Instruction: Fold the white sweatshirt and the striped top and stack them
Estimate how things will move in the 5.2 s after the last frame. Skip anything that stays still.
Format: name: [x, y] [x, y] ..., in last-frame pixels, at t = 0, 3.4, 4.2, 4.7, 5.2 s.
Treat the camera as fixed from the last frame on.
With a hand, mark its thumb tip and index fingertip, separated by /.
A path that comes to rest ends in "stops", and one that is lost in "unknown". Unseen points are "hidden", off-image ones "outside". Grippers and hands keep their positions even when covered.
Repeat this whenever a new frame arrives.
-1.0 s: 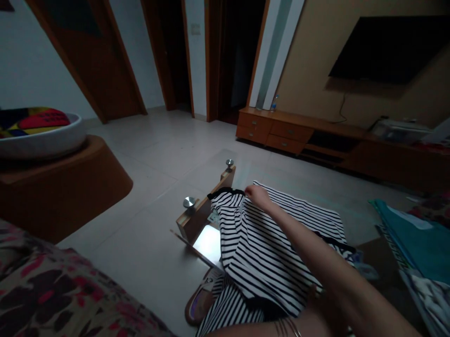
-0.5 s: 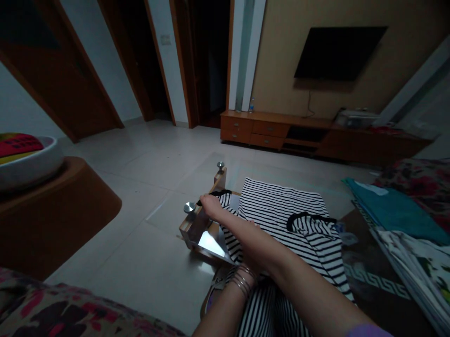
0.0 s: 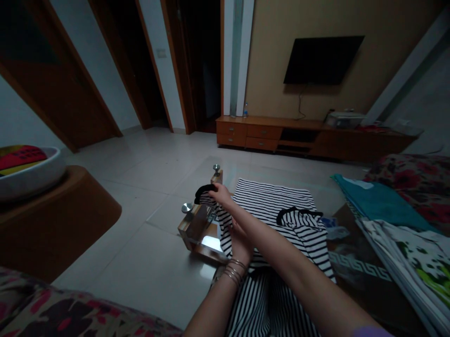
black-and-white striped top: [274, 225] [282, 233] stops
right hand: [212, 191]/[211, 189] [272, 209]/[271, 209] [270, 209]/[271, 206] [253, 205]/[256, 205] [261, 200]/[255, 196]

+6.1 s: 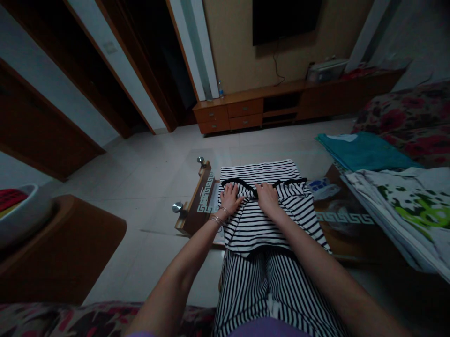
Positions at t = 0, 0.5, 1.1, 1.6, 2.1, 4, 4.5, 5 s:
black-and-white striped top: [266, 208] [264, 208] [262, 204] [261, 192] [261, 195] [262, 192] [268, 193] [267, 195]
left hand: [243, 198]/[236, 187] [229, 223]/[232, 213] [248, 197]/[244, 189] [247, 184]/[243, 177] [240, 188]/[236, 180] [230, 217]/[232, 207] [237, 225]/[245, 218] [244, 200]/[244, 191]
right hand: [259, 192]/[255, 188] [282, 211]/[276, 206] [276, 197]/[274, 188] [271, 186]/[270, 179] [270, 187]/[270, 181] [228, 176]/[224, 173] [247, 179]/[244, 174] [245, 174]/[247, 173]

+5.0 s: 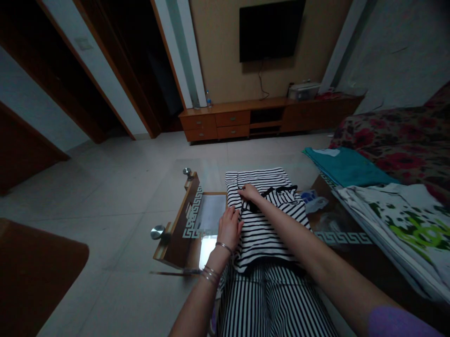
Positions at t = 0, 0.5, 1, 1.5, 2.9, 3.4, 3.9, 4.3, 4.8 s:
left hand: [241, 223]/[241, 212] [252, 224]/[247, 208] [265, 221]/[265, 208] [319, 211]/[307, 203] [264, 212]/[262, 210] [290, 232]/[265, 220] [279, 261]/[282, 251] [258, 276]/[264, 272] [238, 260]/[240, 251]
right hand: [240, 190]/[242, 189] [227, 192]/[229, 185] [294, 180]/[290, 177] [299, 173]/[298, 174] [251, 167]/[253, 169] [251, 181]/[250, 180] [253, 180]/[252, 178] [254, 179]/[253, 178] [236, 181]/[235, 177]

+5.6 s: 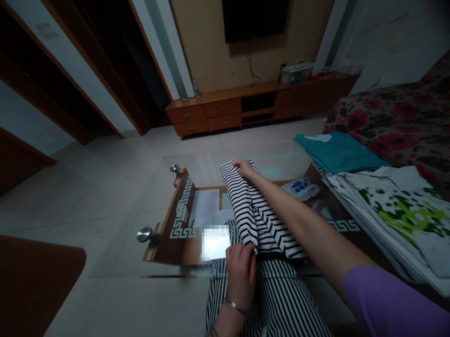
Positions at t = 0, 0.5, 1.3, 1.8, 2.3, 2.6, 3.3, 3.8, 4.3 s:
black-and-white striped top: [255, 210] [256, 212] [255, 212] [263, 253] [253, 227] [254, 231] [250, 232] [251, 231] [252, 228]
left hand: [249, 257]/[257, 248] [256, 265]/[260, 257] [239, 225]/[254, 219] [247, 279]/[266, 278] [231, 228]/[238, 232] [242, 250]/[237, 234] [229, 226]/[223, 210] [234, 223]/[230, 209] [248, 226]/[245, 212]
right hand: [239, 171]/[233, 167] [237, 184]/[234, 182] [281, 221]/[268, 219] [293, 267]/[282, 271] [276, 221]/[270, 228] [276, 232]/[268, 220] [269, 214]/[261, 200] [265, 212]/[264, 199] [259, 218]/[257, 206]

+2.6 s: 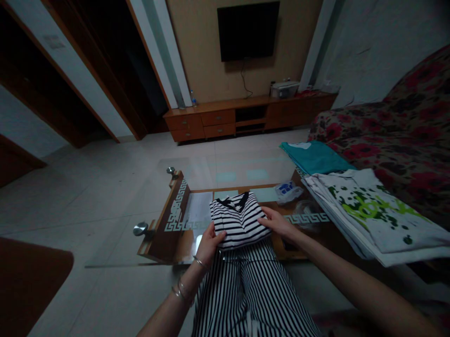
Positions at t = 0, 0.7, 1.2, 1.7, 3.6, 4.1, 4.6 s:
black-and-white striped top: [239, 220] [237, 223] [238, 222] [238, 219] [358, 155] [371, 193] [368, 198]
left hand: [228, 233]/[225, 222] [219, 218]/[215, 204] [223, 215]/[220, 203] [236, 218]/[233, 207] [371, 159]/[359, 148] [388, 219]/[366, 200] unknown
right hand: [258, 221]/[253, 212] [254, 208]/[248, 196] [250, 206]/[250, 195] [245, 211]/[244, 201] outside [449, 209]/outside [430, 203]/[436, 191]

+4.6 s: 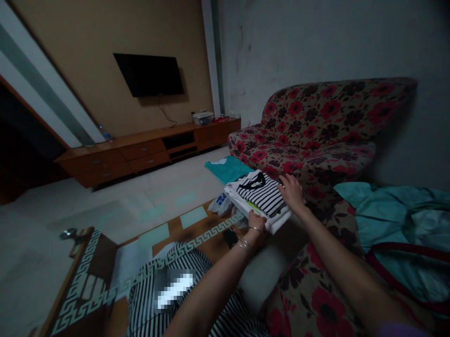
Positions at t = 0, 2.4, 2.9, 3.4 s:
black-and-white striped top: [262, 194] [233, 191] hidden hidden

